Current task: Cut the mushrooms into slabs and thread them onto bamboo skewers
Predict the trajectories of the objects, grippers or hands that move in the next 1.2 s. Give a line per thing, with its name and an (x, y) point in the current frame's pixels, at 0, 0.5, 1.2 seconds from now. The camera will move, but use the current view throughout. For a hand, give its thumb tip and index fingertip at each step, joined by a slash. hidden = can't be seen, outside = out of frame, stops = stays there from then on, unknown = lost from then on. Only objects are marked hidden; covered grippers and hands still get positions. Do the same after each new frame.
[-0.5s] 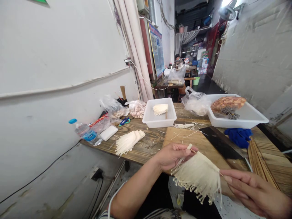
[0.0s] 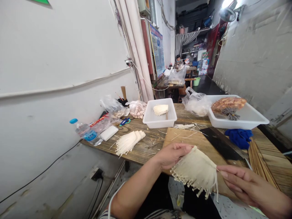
skewered enoki mushroom slab: (196, 170) (195, 166) (185, 141)
left hand: (194, 150)/(199, 152) (193, 143)/(192, 143) (179, 143)/(180, 142)

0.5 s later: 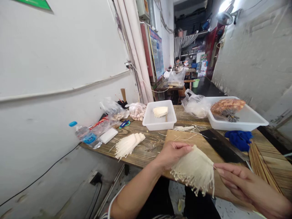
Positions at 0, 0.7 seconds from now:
skewered enoki mushroom slab: (195, 169) (185, 144)
left hand: (192, 146)/(192, 146) (179, 145)/(180, 145)

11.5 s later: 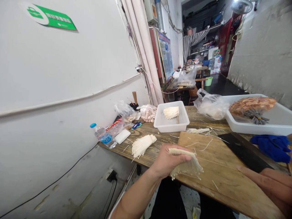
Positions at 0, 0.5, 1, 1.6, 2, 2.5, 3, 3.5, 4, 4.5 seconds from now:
enoki mushroom slab: (187, 163) (188, 165) (194, 166) (202, 171) (203, 171) (202, 167) (203, 172) (205, 171) (205, 170) (208, 173)
thin bamboo skewer: hidden hidden (214, 164) (224, 172) (220, 171) (221, 167) (220, 168) (221, 166) (223, 167) (228, 170)
left hand: (193, 158)/(191, 154) (196, 161)/(194, 154) (204, 165)/(202, 159) (208, 171)/(208, 163) (210, 171)/(209, 164) (205, 166)/(204, 157) (206, 169)/(205, 163) (208, 167)/(207, 162) (202, 163)/(204, 159) (205, 167)/(206, 160)

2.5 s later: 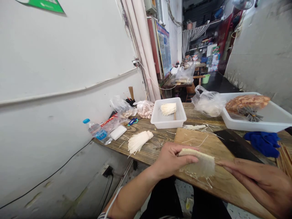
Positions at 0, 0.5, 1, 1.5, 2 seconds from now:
enoki mushroom slab: (199, 164) (200, 168) (202, 167) (202, 166) (205, 169)
thin bamboo skewer: (217, 163) (216, 164) (217, 162) (220, 163) (224, 166)
left hand: (202, 162)/(201, 153) (203, 165)/(202, 160) (205, 163)/(204, 158) (199, 160)/(201, 156) (203, 163)/(203, 157)
right hand: (234, 172)/(219, 165) (232, 175)/(217, 167) (228, 171)/(215, 164) (230, 171)/(217, 164) (239, 182)/(224, 168)

